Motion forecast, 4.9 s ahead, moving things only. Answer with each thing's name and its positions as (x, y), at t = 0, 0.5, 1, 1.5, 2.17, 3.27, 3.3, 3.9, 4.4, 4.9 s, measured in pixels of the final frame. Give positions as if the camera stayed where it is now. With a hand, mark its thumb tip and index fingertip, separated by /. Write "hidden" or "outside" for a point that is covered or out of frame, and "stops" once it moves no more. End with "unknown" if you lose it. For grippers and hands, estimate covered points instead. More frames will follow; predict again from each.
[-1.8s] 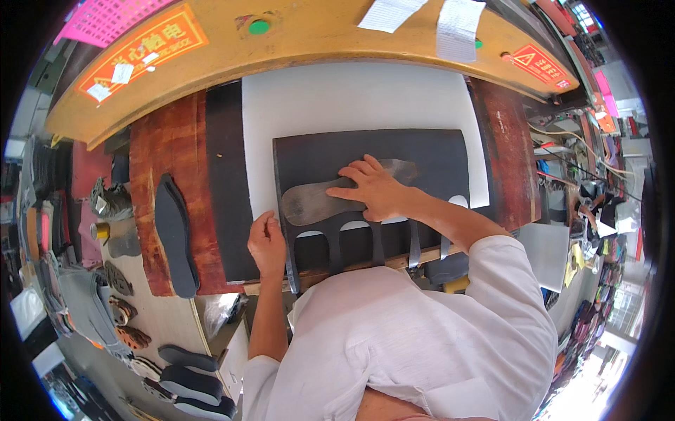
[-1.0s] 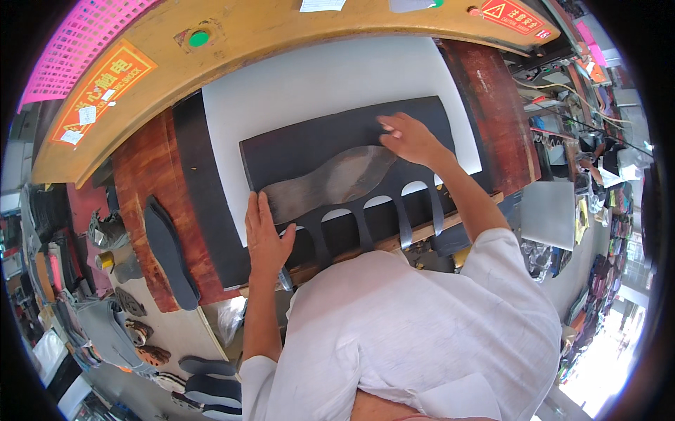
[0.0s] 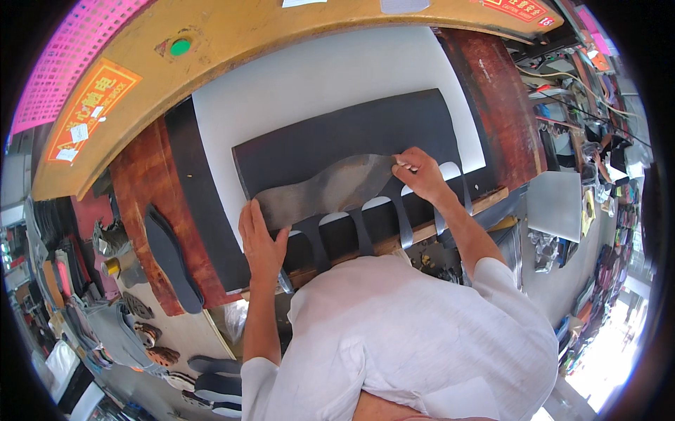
metal insole-shaped cutting die: (325, 189) (329, 190) (305, 130) hidden hidden (307, 158) (309, 154) (373, 131) (363, 113) (345, 48)
red wooden sliding press table with white cutting board: (319, 102) (319, 102) (306, 63) (325, 85) (315, 76) (311, 80) (311, 80) (311, 80) (335, 77) (335, 73)
left hand: (284, 229)/(254, 200) (280, 228)/(242, 204) (263, 215)/(254, 211) (231, 132)/(226, 129) (225, 122)/(221, 117) (318, 208)/(315, 204) (320, 214)/(318, 211) (329, 236)/(328, 233) (321, 217)/(321, 213) (296, 140)/(290, 138)
right hand: (396, 168)/(395, 160) (402, 165)/(399, 155) (402, 121)/(399, 115) (388, 55)/(388, 48) (360, 74)/(365, 76) (336, 165)/(297, 140) (337, 163)/(300, 142) (397, 149)/(364, 126) (385, 131)/(362, 107) (424, 43)/(443, 30)

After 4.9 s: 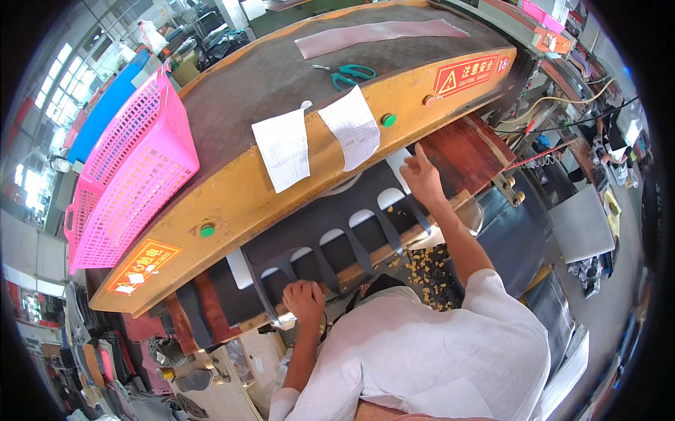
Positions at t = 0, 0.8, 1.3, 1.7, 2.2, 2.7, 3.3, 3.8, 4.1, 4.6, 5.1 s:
metal insole-shaped cutting die: (340, 187) (340, 187) (340, 187) (362, 249) (478, 204) (488, 221) (480, 223) stops
black foam sheet with cutouts: (327, 216) (327, 216) (327, 216) (327, 216) (358, 296) (369, 284) (357, 293) (349, 307) (350, 290) (366, 274) (386, 267)
black foam insole: (353, 309) (353, 309) (353, 309) (353, 309) (353, 309) (353, 309) (353, 309) (345, 317) (449, 267) (386, 260) (377, 267)
red wooden sliding press table with white cutting board: (337, 216) (328, 225) (332, 236) (339, 238) stops
left hand: (316, 284)/(311, 282) (299, 253)/(295, 256) (321, 295)/(319, 294) (329, 303)/(323, 296) (307, 367)/(294, 361) (362, 321)/(355, 310) (304, 345)/(288, 345) (300, 338)/(309, 343) (293, 334)/(285, 332) (338, 281)/(325, 267) (333, 276)/(320, 280)
right hand: (400, 170)/(413, 146) (362, 217)/(368, 214) (377, 244)/(369, 226) (372, 265)/(341, 242) (461, 202)/(465, 175) (476, 212)/(482, 194) (402, 296)/(402, 288) (321, 347)/(324, 324) (473, 256)/(478, 241) (361, 275)/(365, 265) (357, 289)/(358, 275)

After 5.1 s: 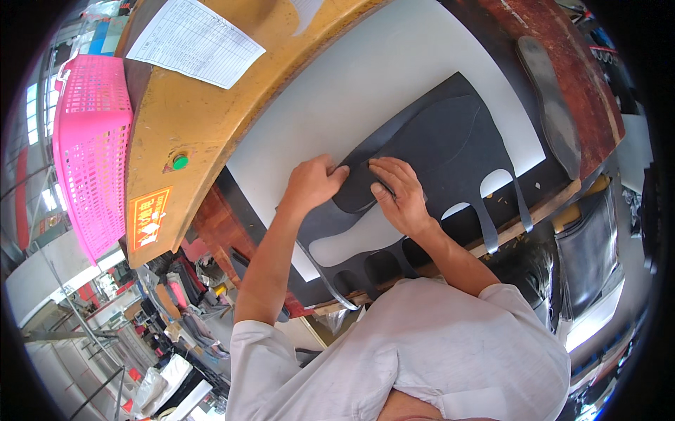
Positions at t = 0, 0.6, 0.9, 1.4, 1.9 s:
black foam sheet with cutouts: (406, 160) (383, 198) (343, 238) (245, 358) (245, 358)
black foam insole: (406, 149) (427, 139) (538, 164) (336, 269) (264, 265)
black foam insole: hidden (405, 145) (530, 171) (328, 260) (254, 277)
left hand: (345, 169)/(331, 174) (339, 172)/(334, 155) (346, 170)/(337, 154) (301, 285)/(310, 265) (284, 307)/(246, 307)
right hand: (372, 187)/(374, 168) (400, 163)/(402, 171) (574, 272)/(563, 216) (311, 286)/(312, 258) (249, 293)/(247, 280)

